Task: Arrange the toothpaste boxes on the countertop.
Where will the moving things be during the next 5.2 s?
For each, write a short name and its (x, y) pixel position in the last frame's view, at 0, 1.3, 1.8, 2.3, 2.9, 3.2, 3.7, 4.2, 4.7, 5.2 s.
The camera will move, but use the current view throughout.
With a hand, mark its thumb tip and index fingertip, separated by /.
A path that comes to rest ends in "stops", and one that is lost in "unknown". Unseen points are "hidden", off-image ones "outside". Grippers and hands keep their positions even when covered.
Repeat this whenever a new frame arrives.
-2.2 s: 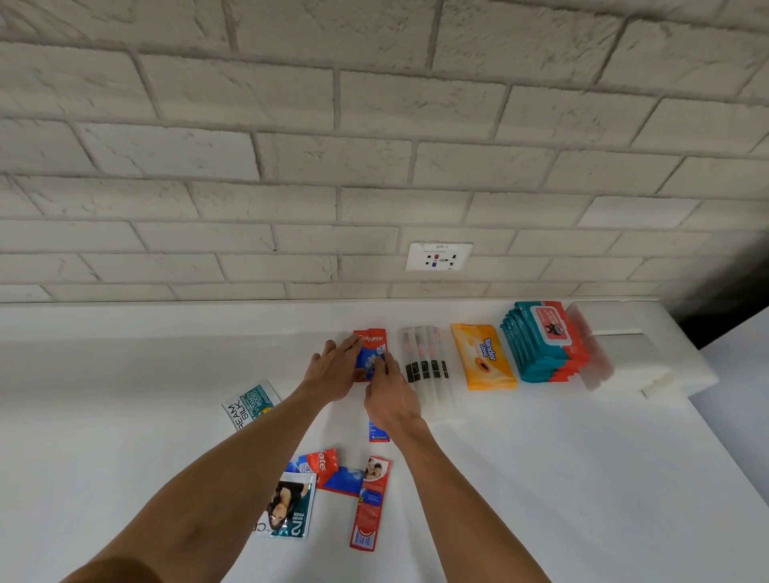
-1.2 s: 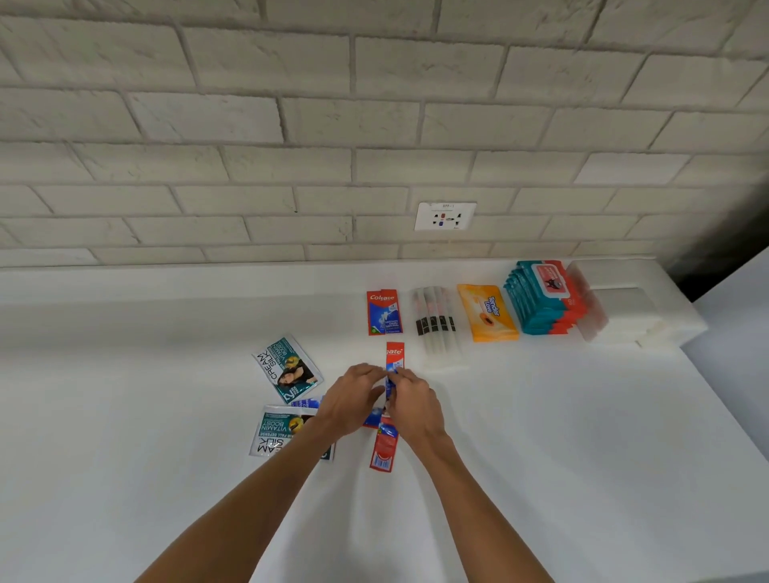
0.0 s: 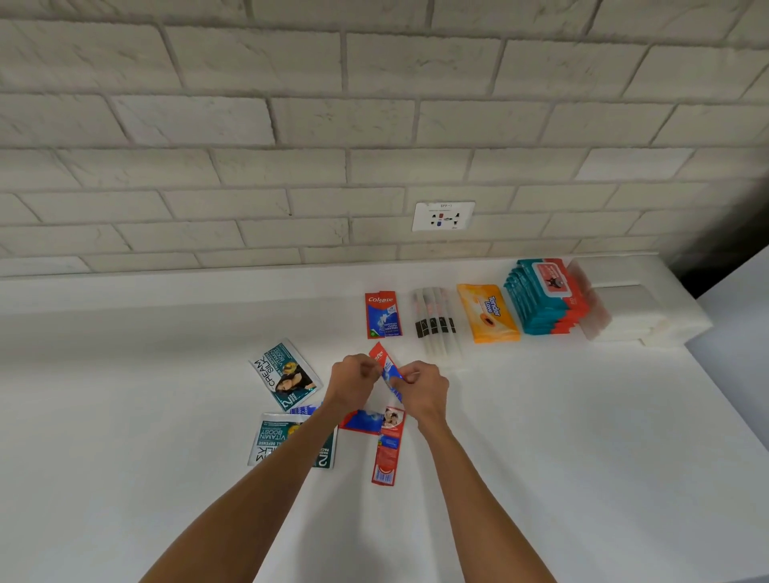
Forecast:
red and blue Colgate toothpaste sachet: (388, 370) (389, 316) stops
red and blue Colgate toothpaste sachet: (359, 421) (359, 421) (359, 421) (359, 421) (359, 421) (359, 421) (359, 419) (363, 401) (373, 376) (374, 339)
red and blue Colgate toothpaste sachet: (310, 411) (310, 411) (310, 411) (310, 411) (310, 411) (310, 411) (310, 411) (324, 415) (333, 409) (333, 409)
left hand: (375, 368)/(376, 368) (381, 332)/(368, 314) (387, 334)/(374, 317) (387, 329)/(375, 322) (377, 329)/(373, 319) (361, 347)/(366, 346) (339, 407)/(337, 385) (329, 415)/(328, 397) (356, 385)/(357, 384) (362, 350)/(363, 348)
right hand: (391, 377)/(400, 374) (401, 317)/(401, 321) (401, 317)/(408, 316) (402, 316)/(408, 317) (399, 314)/(402, 317) (387, 347)/(387, 348) (355, 420)/(364, 393) (365, 410)/(375, 397) (379, 376)/(381, 372) (378, 348)/(386, 342)

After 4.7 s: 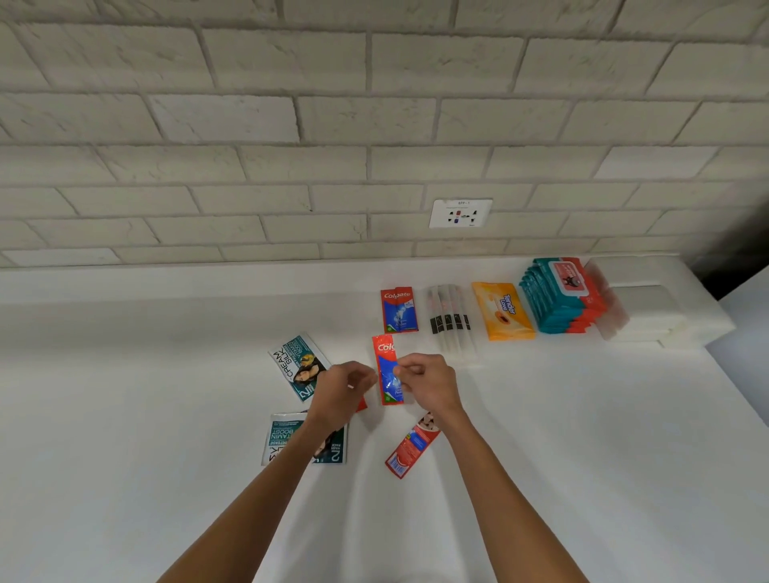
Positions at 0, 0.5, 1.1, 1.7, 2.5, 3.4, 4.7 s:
red and blue Colgate toothpaste sachet: (388, 369) (390, 333) (392, 310) (390, 307) (391, 308) (392, 302) (393, 312)
left hand: (373, 377)/(373, 376) (378, 343)/(379, 342) (387, 324)/(385, 317) (389, 324)/(385, 320) (396, 332)/(385, 321) (402, 323)/(393, 318) (412, 465)/(417, 446)
right hand: (395, 369)/(396, 365) (394, 342)/(402, 337) (401, 318)/(401, 320) (396, 314)/(396, 318) (402, 318)/(416, 304) (402, 320)/(409, 313) (432, 423)/(439, 406)

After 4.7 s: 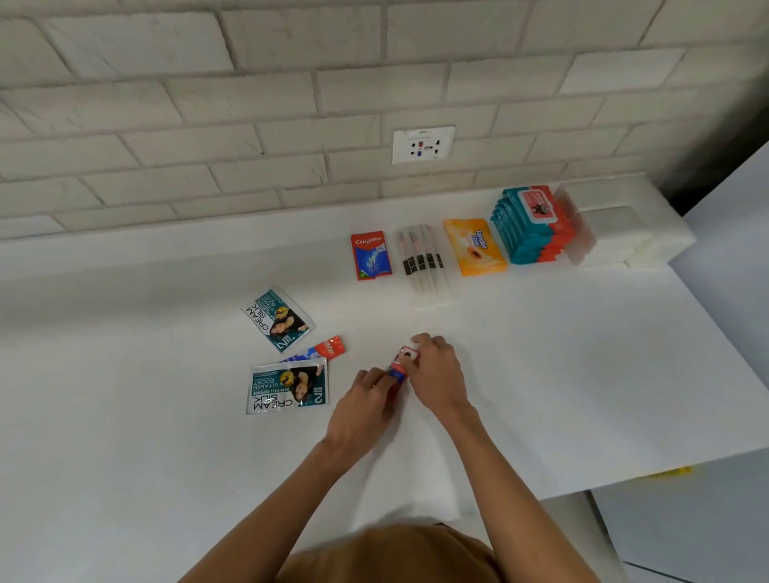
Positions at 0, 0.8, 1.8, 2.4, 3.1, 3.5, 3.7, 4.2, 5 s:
red and blue Colgate toothpaste sachet: (398, 369) (380, 367) (371, 305) (366, 255) (363, 252) stops
left hand: (392, 396)/(396, 378) (372, 374)/(377, 367) (366, 309)/(362, 308) (362, 275)/(358, 275) (360, 272)/(356, 269) (364, 270)/(355, 266) (366, 272)/(357, 267) (370, 273)/(354, 259) (366, 273)/(361, 270)
right hand: (408, 356)/(414, 341) (405, 344)/(409, 340) (382, 327)/(387, 325) (374, 275)/(382, 271) (375, 267)/(379, 263) (374, 267)/(379, 265) (375, 268)/(377, 266) (372, 271)/(381, 256) (371, 270)/(376, 252)

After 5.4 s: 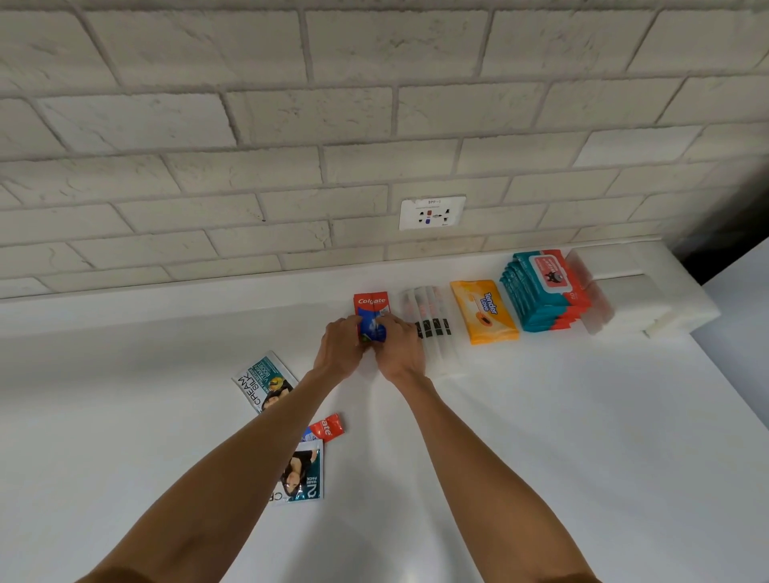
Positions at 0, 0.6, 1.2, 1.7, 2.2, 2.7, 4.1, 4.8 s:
red and blue Colgate toothpaste sachet: (317, 430) (317, 430) (307, 443) (346, 417) (361, 382) (392, 333) (381, 316) (381, 315)
teal and white Cream Silk conditioner sachet: (292, 472) (292, 472) (282, 477) (306, 494) stops
left hand: (372, 341)/(363, 325) (314, 409)/(317, 402) (306, 445)/(309, 426) (337, 423)/(333, 420) (355, 389)/(352, 391) (357, 353)/(361, 354) (378, 342)/(362, 323) (374, 339)/(365, 324)
right hand: (370, 340)/(379, 321) (341, 406)/(346, 397) (325, 428)/(330, 425) (369, 381)/(366, 388) (368, 397)/(369, 394) (401, 354)/(406, 349) (376, 342)/(394, 328) (379, 334)/(386, 313)

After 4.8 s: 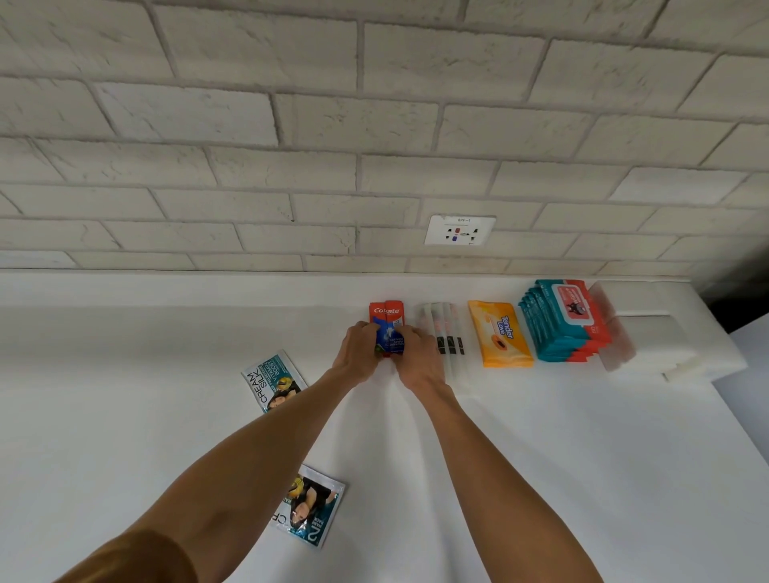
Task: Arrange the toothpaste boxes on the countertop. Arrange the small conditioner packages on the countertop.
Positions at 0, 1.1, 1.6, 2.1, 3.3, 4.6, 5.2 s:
teal and white Cream Silk conditioner sachet: (276, 383) (276, 383) (276, 383) (279, 390) (260, 424) (315, 370) (317, 339)
left hand: (387, 351)/(379, 334) (387, 351)/(378, 339) (358, 351)/(355, 334) (269, 403)/(268, 387) (231, 466)/(231, 427) (299, 411)/(297, 385) (302, 374)/(297, 352)
right hand: (392, 346)/(401, 326) (395, 345)/(398, 335) (382, 353)/(396, 336) (314, 391)/(321, 375) (268, 458)/(259, 432) (315, 410)/(328, 383) (317, 372)/(331, 351)

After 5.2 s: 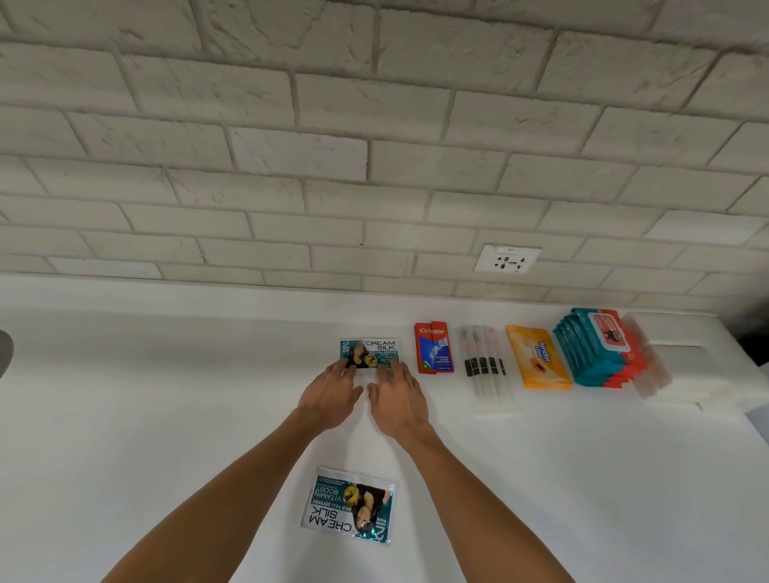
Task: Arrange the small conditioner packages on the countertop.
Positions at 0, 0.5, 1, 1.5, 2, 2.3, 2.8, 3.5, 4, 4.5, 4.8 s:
teal and white Cream Silk conditioner sachet: (370, 353) (371, 342) (370, 337) stops
teal and white Cream Silk conditioner sachet: (350, 506) (350, 506) (350, 506) (350, 506) (350, 506) (350, 506) (349, 505) (354, 513) (353, 497) (369, 437) (370, 415)
left hand: (360, 385)/(354, 365) (361, 371)/(354, 349) (362, 365)/(354, 347) (361, 364)/(353, 344) (362, 361)/(354, 340) (355, 374)/(352, 353) (313, 457)/(315, 445) (323, 504)/(324, 497) (341, 459)/(344, 459) (348, 458)/(346, 446) (345, 433)/(346, 424)
right hand: (373, 383)/(384, 365) (373, 371)/(384, 352) (370, 363)/(382, 346) (371, 360)/(383, 343) (373, 361)/(385, 344) (370, 373)/(382, 356) (355, 463)/(359, 442) (348, 515)/(362, 467) (360, 471)/(360, 463) (388, 430)/(390, 427) (391, 412)/(393, 411)

